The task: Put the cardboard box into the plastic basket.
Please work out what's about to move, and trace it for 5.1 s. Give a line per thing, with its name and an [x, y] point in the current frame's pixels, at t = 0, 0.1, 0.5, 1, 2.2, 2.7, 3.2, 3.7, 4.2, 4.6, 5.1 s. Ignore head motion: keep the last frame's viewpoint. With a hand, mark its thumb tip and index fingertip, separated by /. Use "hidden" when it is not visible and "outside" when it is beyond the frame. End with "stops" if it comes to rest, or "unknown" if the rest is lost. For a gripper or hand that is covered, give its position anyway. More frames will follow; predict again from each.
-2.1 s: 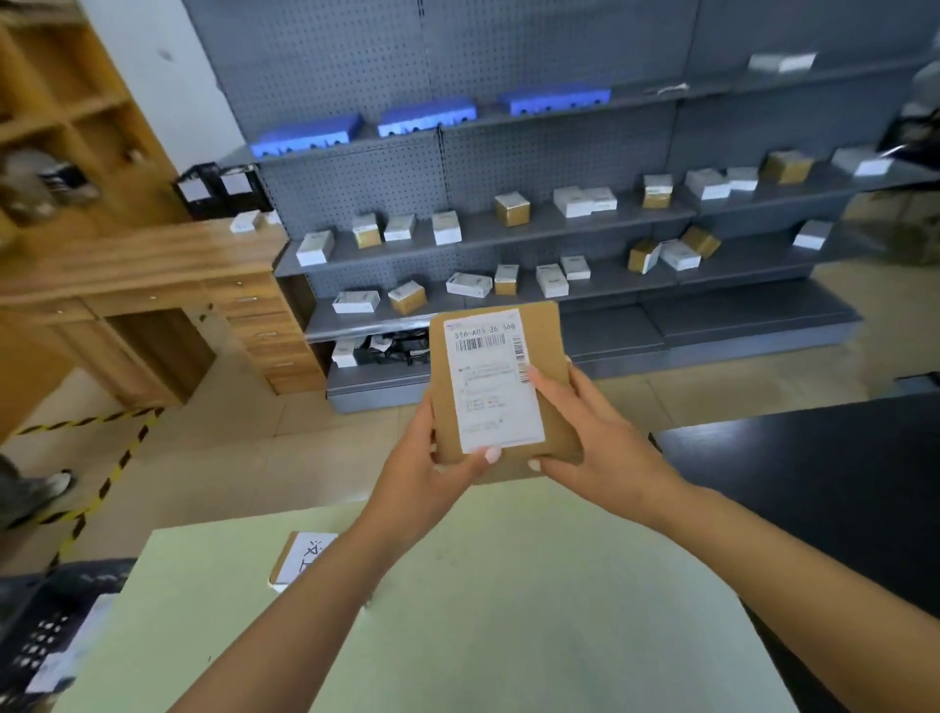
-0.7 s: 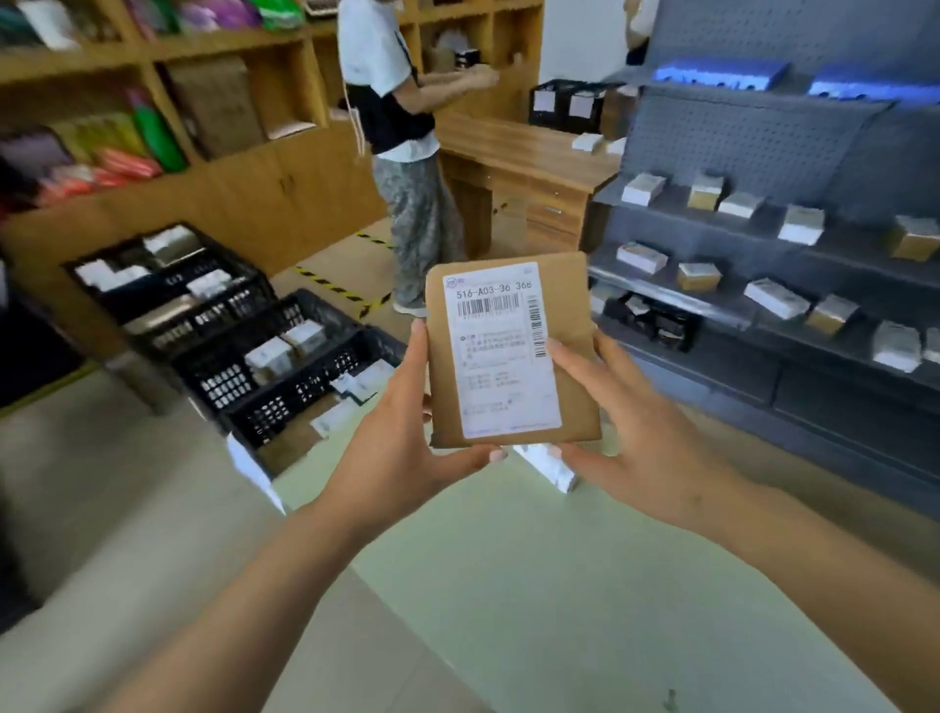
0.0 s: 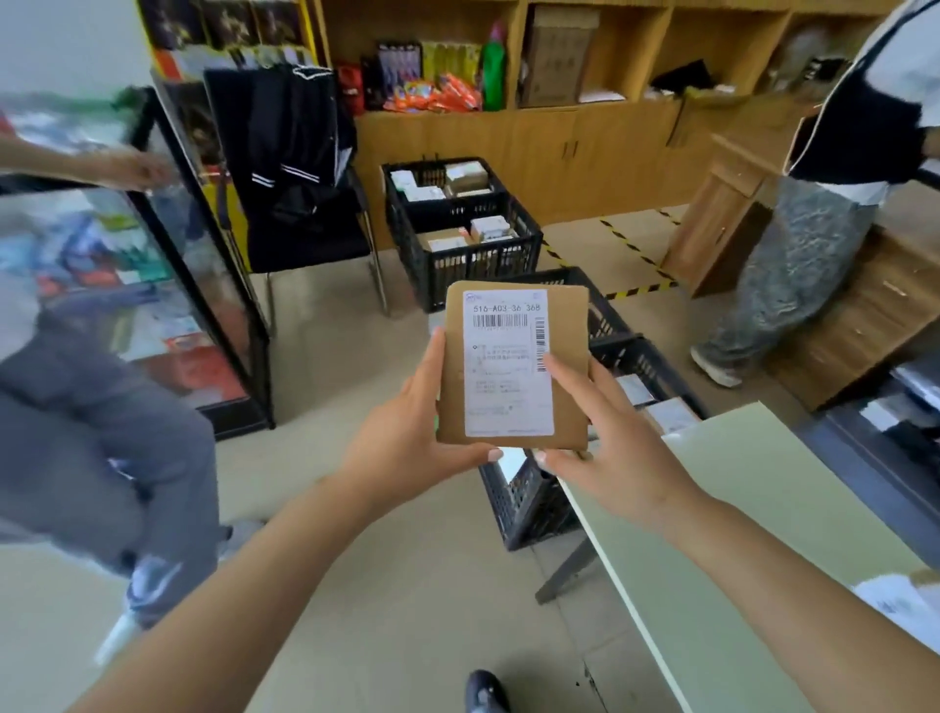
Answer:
flat brown cardboard box with white label: [513, 365] [496, 342] [496, 244] [486, 196] [568, 230] [567, 299] [567, 337] [567, 343] [576, 333] [571, 317] [571, 317]
left hand: [501, 447]/[437, 314] [488, 423]/[425, 298] [487, 303]/[442, 210] [470, 233]/[455, 170] [541, 239]/[571, 211] [542, 300]/[565, 283] [548, 338]/[569, 326] [535, 342]/[551, 344] [546, 333]/[564, 331] [573, 266]/[594, 264] [625, 134]/[656, 130]
right hand: [538, 449]/[541, 351] [524, 426]/[526, 331] [515, 305]/[516, 234] [492, 240]/[499, 191] [548, 251]/[582, 232] [548, 311]/[579, 301] [550, 342]/[572, 346] [535, 349]/[560, 353] [555, 341]/[577, 342] [575, 269]/[596, 270] [616, 149]/[649, 144]

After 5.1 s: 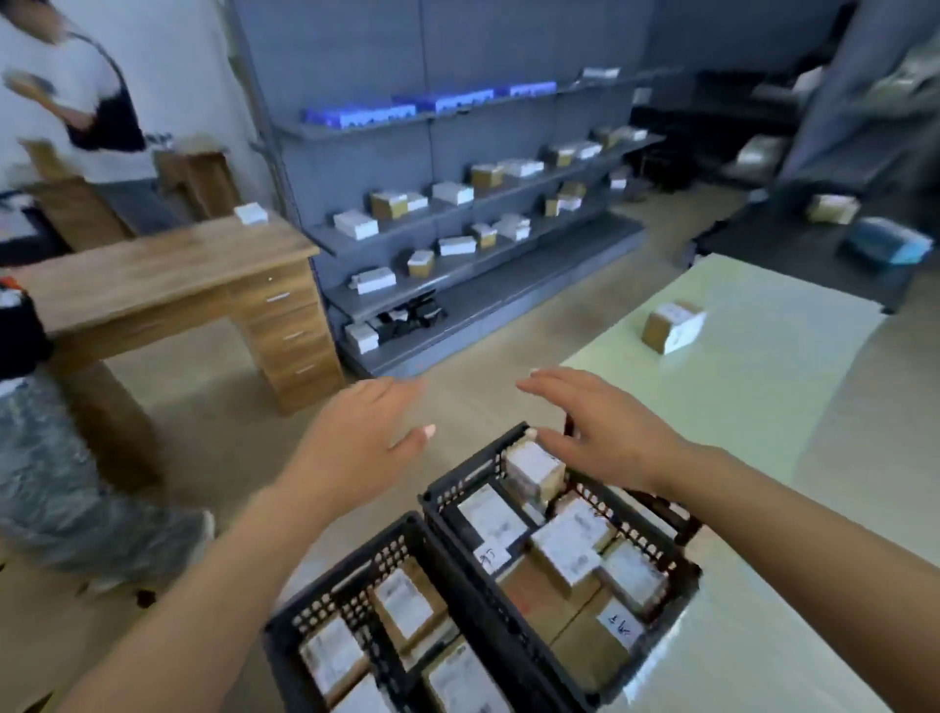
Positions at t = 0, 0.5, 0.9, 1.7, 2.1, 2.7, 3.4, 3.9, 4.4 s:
small cardboard box with oversized white label: [673, 326] [673, 326] [673, 326] [673, 326] [673, 326] [673, 326] [672, 322] [701, 299] [768, 216]
left hand: [427, 426]/[422, 375] [860, 356]/[860, 280] outside outside outside/[923, 218] [775, 267]/[751, 252] [685, 329]/[662, 304] [724, 289]/[688, 290] [786, 211]/[761, 204]
right hand: [523, 431]/[507, 379] outside outside outside outside [818, 242]/[790, 229] [751, 265]/[723, 260] [775, 266]/[747, 264] [805, 229]/[778, 198]

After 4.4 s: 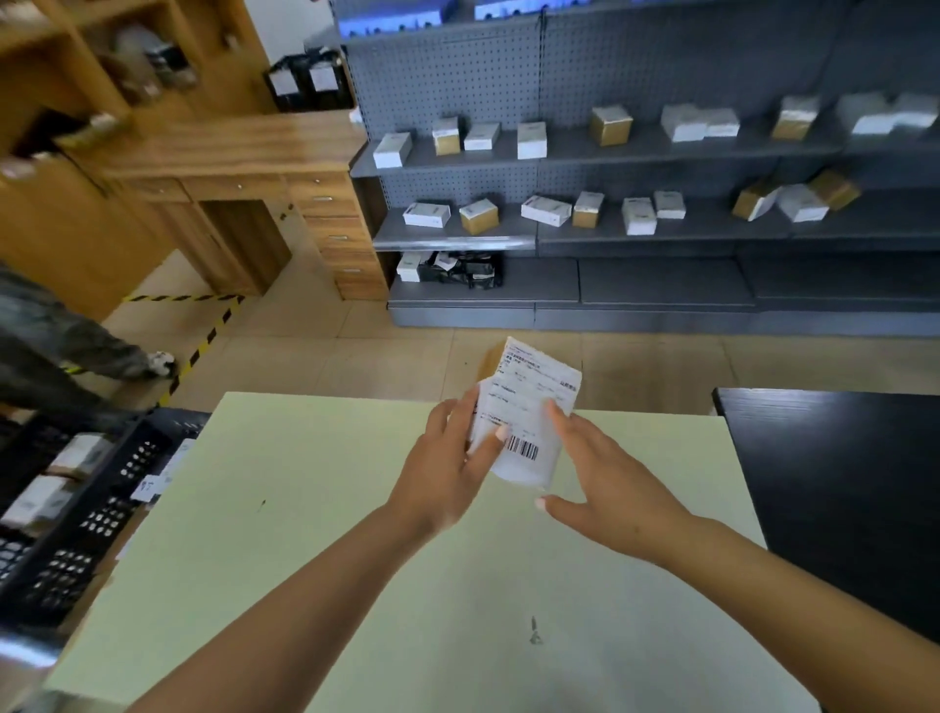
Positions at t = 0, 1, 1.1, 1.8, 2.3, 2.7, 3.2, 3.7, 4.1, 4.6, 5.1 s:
small cardboard box with oversized white label: [523, 412] [616, 317] [606, 315] [331, 406] outside outside outside outside outside outside outside
left hand: [503, 426]/[487, 376] [625, 421]/[554, 256] [612, 419]/[541, 256] [360, 498]/[244, 362] outside outside outside outside outside outside outside
right hand: [534, 496]/[549, 391] [630, 399]/[688, 292] [625, 395]/[679, 292] [379, 478]/[347, 374] outside outside outside outside outside outside outside

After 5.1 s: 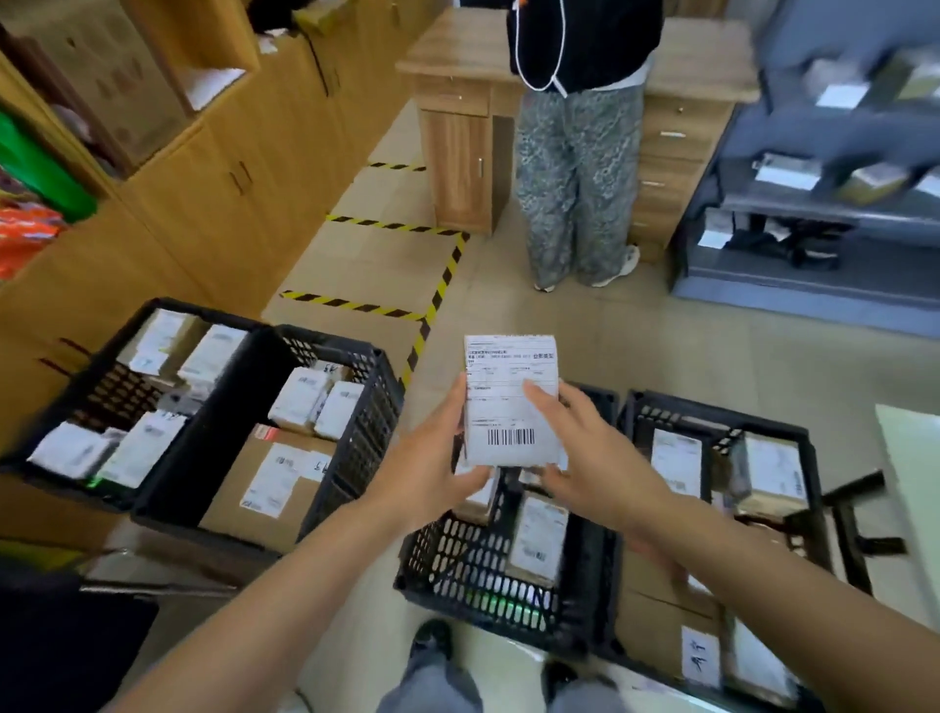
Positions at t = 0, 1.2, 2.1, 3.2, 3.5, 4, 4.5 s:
small cardboard box with oversized white label: [511, 400] [471, 550] [466, 535] hidden hidden hidden hidden
left hand: [495, 464]/[473, 359] [453, 574]/[461, 524] [494, 482]/[497, 447] unknown
right hand: [541, 463]/[532, 373] [480, 585]/[480, 532] [512, 525]/[525, 468] unknown

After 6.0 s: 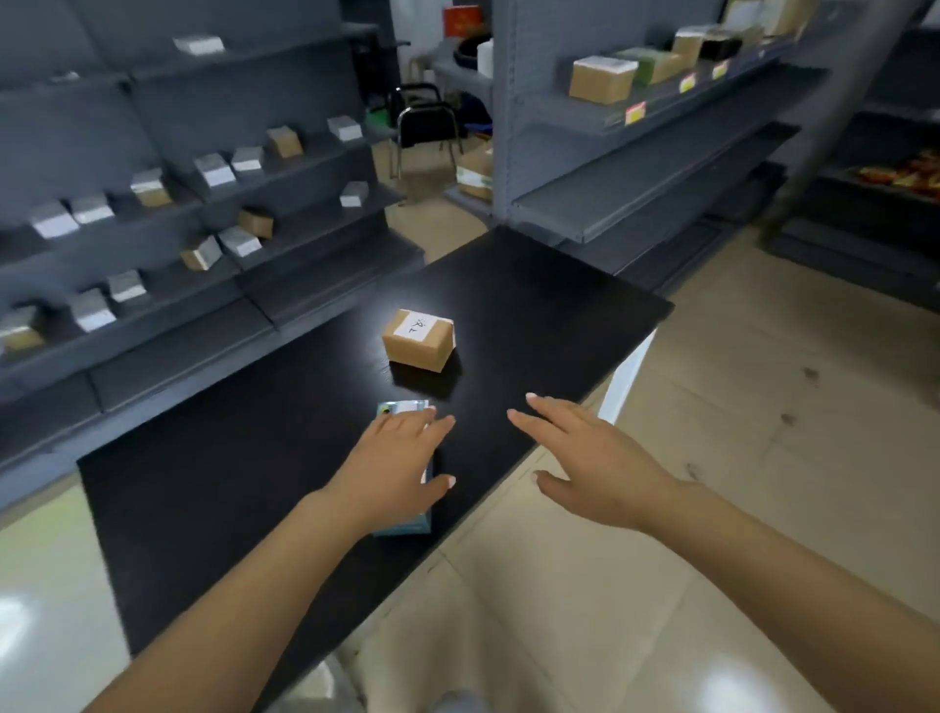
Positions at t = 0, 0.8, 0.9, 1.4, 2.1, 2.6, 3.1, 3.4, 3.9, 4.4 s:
long blue and white carton: [407, 468] [406, 458] [409, 457] [393, 448] [339, 371] [338, 381] [349, 339] [350, 282] [157, 267] hidden
left hand: [457, 472]/[457, 408] [414, 473]/[394, 435] [427, 475]/[390, 437] [423, 463]/[375, 436] [362, 370]/[307, 355] [386, 378]/[306, 373] [367, 351]/[309, 319] [377, 312]/[315, 268] [260, 348]/[84, 262] unknown
right hand: [529, 466]/[509, 402] [455, 412]/[421, 388] [454, 418]/[419, 399] [449, 411]/[406, 402] [401, 401]/[348, 341] [383, 414]/[334, 366] [398, 385]/[363, 312] [405, 326]/[360, 263] [274, 329]/[179, 236] unknown

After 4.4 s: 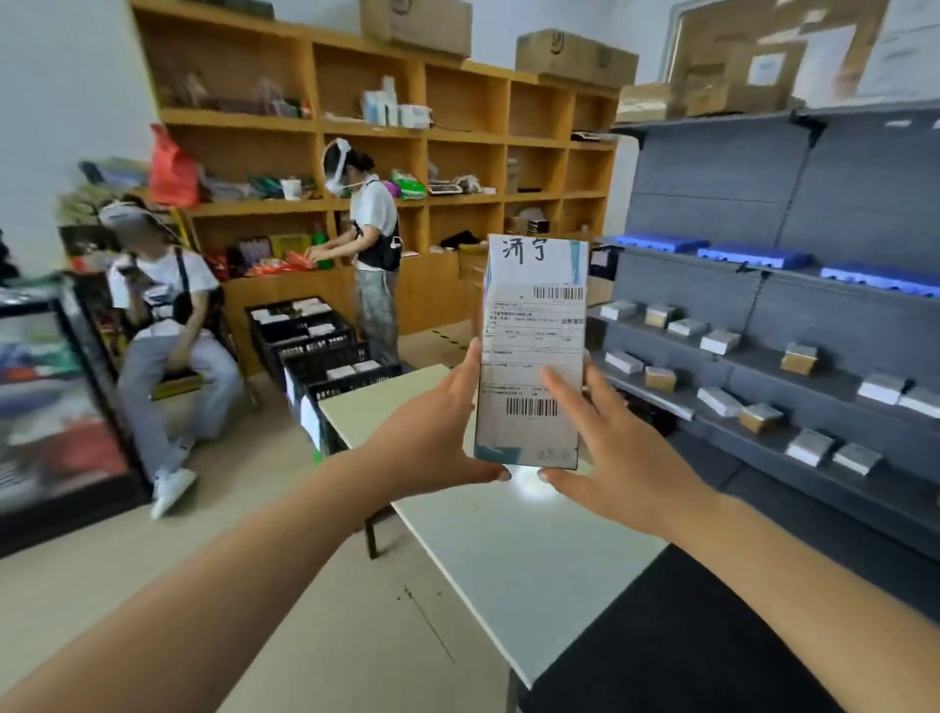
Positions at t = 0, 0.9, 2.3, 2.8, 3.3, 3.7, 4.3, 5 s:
long blue and white carton: [532, 353] [272, 306] [305, 290] [325, 324] [336, 375] [342, 392] [340, 381] [340, 381]
left hand: [513, 468]/[481, 320] [281, 361]/[243, 294] [288, 311]/[295, 278] [301, 336]/[324, 318] [313, 381]/[336, 372] [318, 398]/[341, 390] [332, 364]/[350, 353] [316, 270]/[328, 259]
right hand: [536, 465]/[541, 356] [293, 358]/[279, 303] [297, 311]/[311, 289] [304, 336]/[330, 324] [316, 383]/[342, 376] [324, 401]/[347, 394] [329, 371]/[351, 366] [305, 275]/[322, 260]

